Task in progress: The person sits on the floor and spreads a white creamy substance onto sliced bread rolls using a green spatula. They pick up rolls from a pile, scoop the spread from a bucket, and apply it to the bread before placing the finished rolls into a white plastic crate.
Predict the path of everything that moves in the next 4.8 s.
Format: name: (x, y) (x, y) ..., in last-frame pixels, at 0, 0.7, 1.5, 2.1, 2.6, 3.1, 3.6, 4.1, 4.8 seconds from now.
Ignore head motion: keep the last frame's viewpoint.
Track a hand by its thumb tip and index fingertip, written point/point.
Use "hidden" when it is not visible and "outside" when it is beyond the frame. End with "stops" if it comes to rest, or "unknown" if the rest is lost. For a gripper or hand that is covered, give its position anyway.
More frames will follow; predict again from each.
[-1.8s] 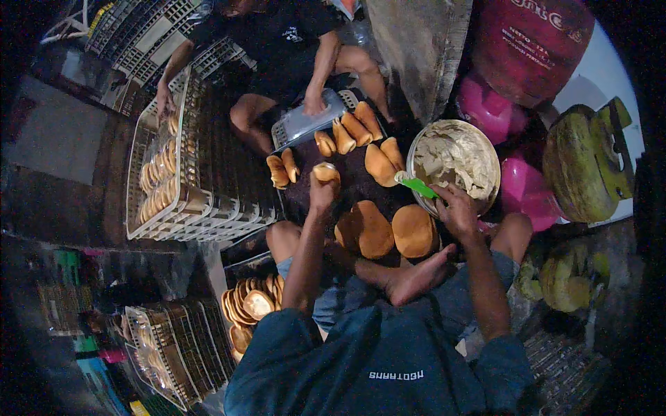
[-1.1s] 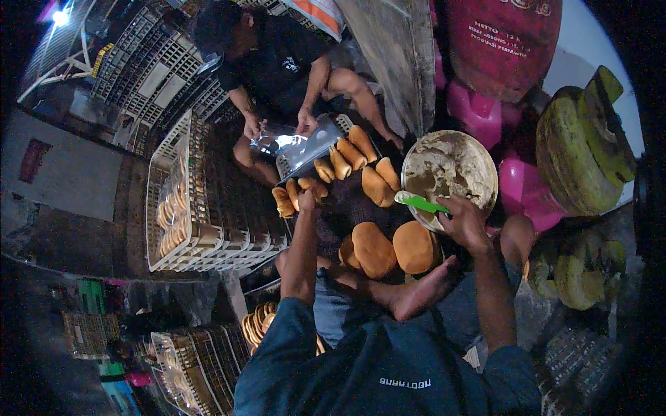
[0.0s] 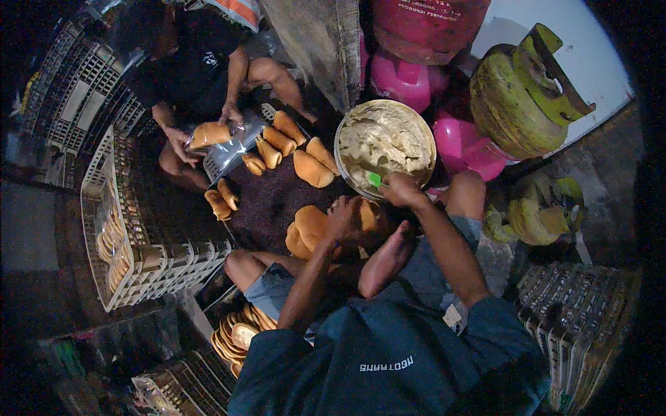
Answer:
green spatula: (376, 180) (332, 216) (336, 189) (357, 186) (377, 172) (357, 169) (364, 162) (342, 179) (328, 200)
sliced bread roll: (365, 219) (308, 217) (270, 210) (249, 192) (257, 163) stops
sliced bread roll: (312, 226) (312, 226) (312, 226) (312, 226) (312, 226) (324, 233) (322, 225) (317, 214) (295, 208)
left hand: (361, 227)/(354, 201) (289, 199)/(311, 197) (276, 206)/(270, 197) (248, 187)/(250, 186) (316, 195)/(298, 179) (321, 224)/(314, 206) (340, 232)/(325, 207) (298, 196)/(312, 198) (294, 198)/(307, 194)
right hand: (380, 189)/(386, 185) (353, 216)/(343, 202) (362, 194)/(356, 181) (380, 191)/(376, 172) (389, 186)/(390, 170) (364, 183)/(365, 176) (375, 174)/(373, 166) (363, 191)/(363, 178) (354, 206)/(339, 192)

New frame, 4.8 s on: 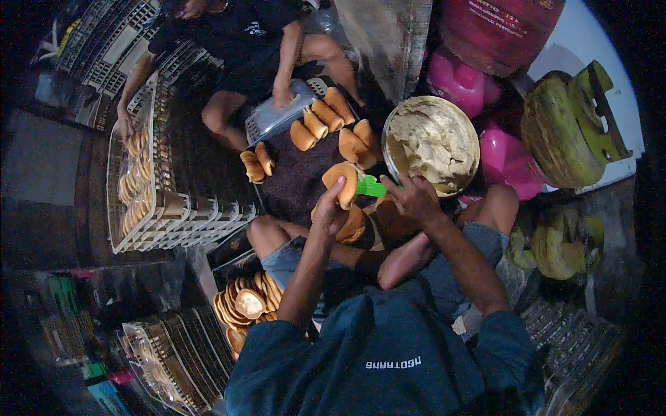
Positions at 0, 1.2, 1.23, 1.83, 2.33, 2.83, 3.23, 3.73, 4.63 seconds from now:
green spatula: (370, 186) (395, 179) (389, 177) (418, 141) (403, 159) (372, 173) (365, 205) (371, 199) (389, 167)
sliced bread roll: (341, 184) (308, 166) (300, 165) (301, 137) stops
sliced bread roll: hidden (344, 219) (344, 219) (350, 220) (345, 216) (346, 201) (332, 204) (315, 184) (287, 156)
left hand: (336, 177)/(349, 176) (299, 162)/(307, 154) (294, 159)/(301, 151) (343, 214)/(326, 198) (352, 213)/(344, 197) (317, 175)/(350, 176) (326, 178)/(346, 183) (327, 182)/(335, 177) (285, 152)/(289, 151)
right hand: (395, 197)/(384, 180) (415, 190)/(414, 178) (412, 189)/(411, 176) (423, 169)/(430, 155) (406, 173)/(404, 167) (387, 186)/(386, 176) (388, 207)/(376, 193) (400, 200)/(387, 186) (414, 178)/(408, 163)

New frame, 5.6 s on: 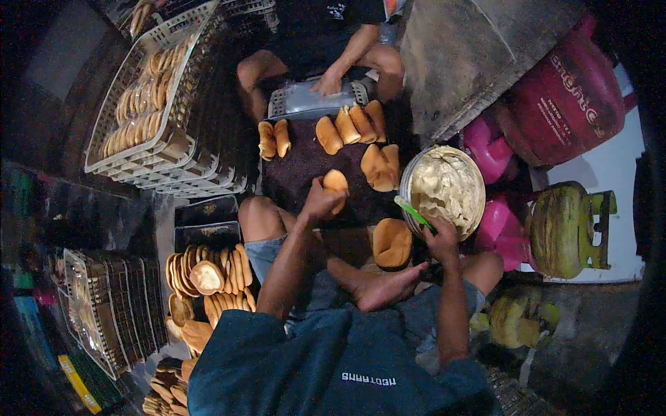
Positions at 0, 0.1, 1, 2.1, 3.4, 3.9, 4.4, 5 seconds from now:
green spatula: (413, 213) (419, 216) (461, 219) (483, 216) (464, 207) (466, 213) (444, 226) (430, 196)
sliced bread roll: (335, 189) (327, 183) (381, 162) (469, 147) (417, 194) (424, 220) (345, 185) (322, 187)
left hand: (345, 194)/(328, 182) (333, 175)/(334, 175) (363, 167)/(360, 160) (451, 151)/(456, 149) (408, 185)/(415, 194) (403, 206)/(411, 205) (293, 178)/(323, 163) (285, 181)/(331, 160)
right hand: (425, 229)/(426, 216) (430, 231)/(430, 218) (457, 227)/(477, 210) (478, 229)/(492, 222) (460, 221)/(477, 208) (462, 227)/(476, 214) (453, 241)/(456, 238) (429, 202)/(424, 210)

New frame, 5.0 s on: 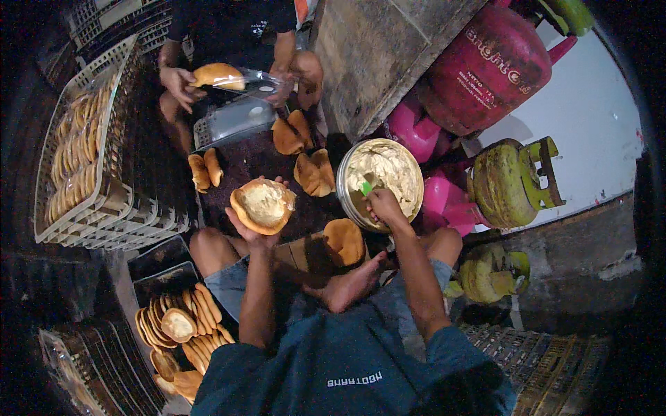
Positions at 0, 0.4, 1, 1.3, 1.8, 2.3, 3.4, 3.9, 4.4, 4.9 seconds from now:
green spatula: (367, 188) (363, 185) (312, 206) (314, 210) (313, 223) (315, 204) (400, 184) (396, 177) (390, 182) (371, 196)
bucket of cream spread: (380, 184) (380, 184) (380, 184) (380, 184) (380, 184) (380, 184) (399, 191) (392, 181) stops
sliced bread roll: (262, 206) (274, 206) (282, 230) (278, 223) (263, 211) (293, 216) (292, 194) (271, 145) (295, 136) (295, 136)
left hand: (225, 209)/(264, 178) (243, 197)/(270, 180) (267, 193)/(295, 191) (278, 192)/(299, 194) (272, 192)/(285, 191) (279, 206)/(298, 197) (268, 197)/(265, 190) (263, 148)/(256, 151) (341, 249)/(343, 224) (339, 252)/(338, 218)
right hand: (368, 195)/(366, 203) (367, 195)/(367, 191) (334, 209)/(330, 195) (344, 206)/(328, 196) (346, 220)/(333, 209) (331, 219)/(327, 211) (393, 202)/(388, 200) (402, 202)/(396, 200) (397, 207)/(402, 193) (369, 216)/(371, 205)

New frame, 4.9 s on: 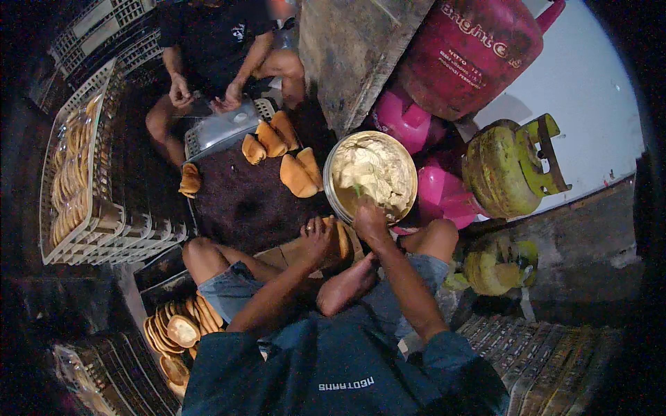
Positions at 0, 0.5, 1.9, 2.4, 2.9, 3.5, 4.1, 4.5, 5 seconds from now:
green spatula: (360, 192) (355, 190) (340, 203) (332, 203) (333, 200) (407, 164) (360, 183) (354, 173) (398, 185)
sliced bread roll: (335, 241) (302, 216) (254, 193) (236, 200) (236, 149) (269, 142) stops
left hand: (333, 251)/(330, 217) (314, 216)/(313, 211) (252, 190)/(252, 184) (246, 193)/(245, 190) (245, 159)/(239, 157) (289, 219)/(275, 205) (286, 213)/(272, 199) (289, 213)/(275, 199) (294, 214)/(280, 199)
right hand: (359, 213)/(361, 202) (360, 207)/(358, 199) (361, 218)/(354, 202) (360, 214)/(352, 199) (355, 213)/(351, 197) (411, 180)/(413, 170) (367, 202)/(371, 198) (359, 189)/(362, 185) (398, 203)/(401, 195)

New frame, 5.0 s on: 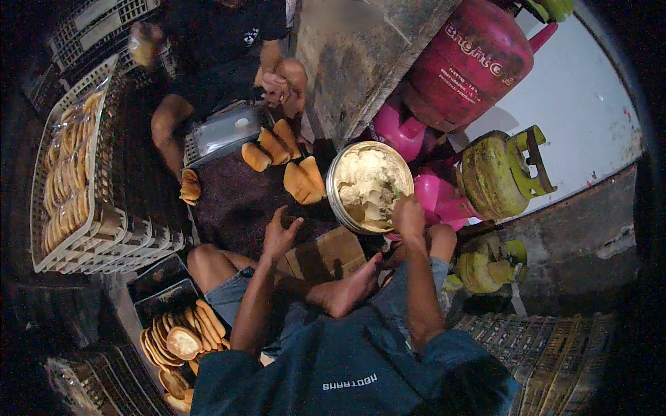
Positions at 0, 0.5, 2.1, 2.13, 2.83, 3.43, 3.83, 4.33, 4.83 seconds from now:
green spatula: (393, 191) (400, 200) (390, 159) stops
bread roll with pale cut face: (183, 342) (183, 342) (183, 342) (183, 342) (183, 342) (200, 293) (207, 302) stops
round golden bread roll: hidden hidden (254, 406) (254, 406) (254, 406) (254, 406) (254, 406) (245, 400) (238, 400)
left hand: (299, 220)/(284, 205) (297, 220)/(280, 209) (282, 289)/(272, 297) (282, 288)/(272, 296) (277, 275)/(267, 278) (210, 281)/(190, 301) (226, 289)/(214, 300) (252, 400)/(254, 415) (241, 401)/(243, 410)
right hand: (397, 207)/(399, 200) (394, 213)/(396, 207) (329, 197)/(323, 191) (329, 195)/(322, 188) (307, 206)/(300, 201) (301, 193)/(296, 187) (299, 202)/(296, 198) (302, 198)/(301, 194) (298, 197)/(295, 192)

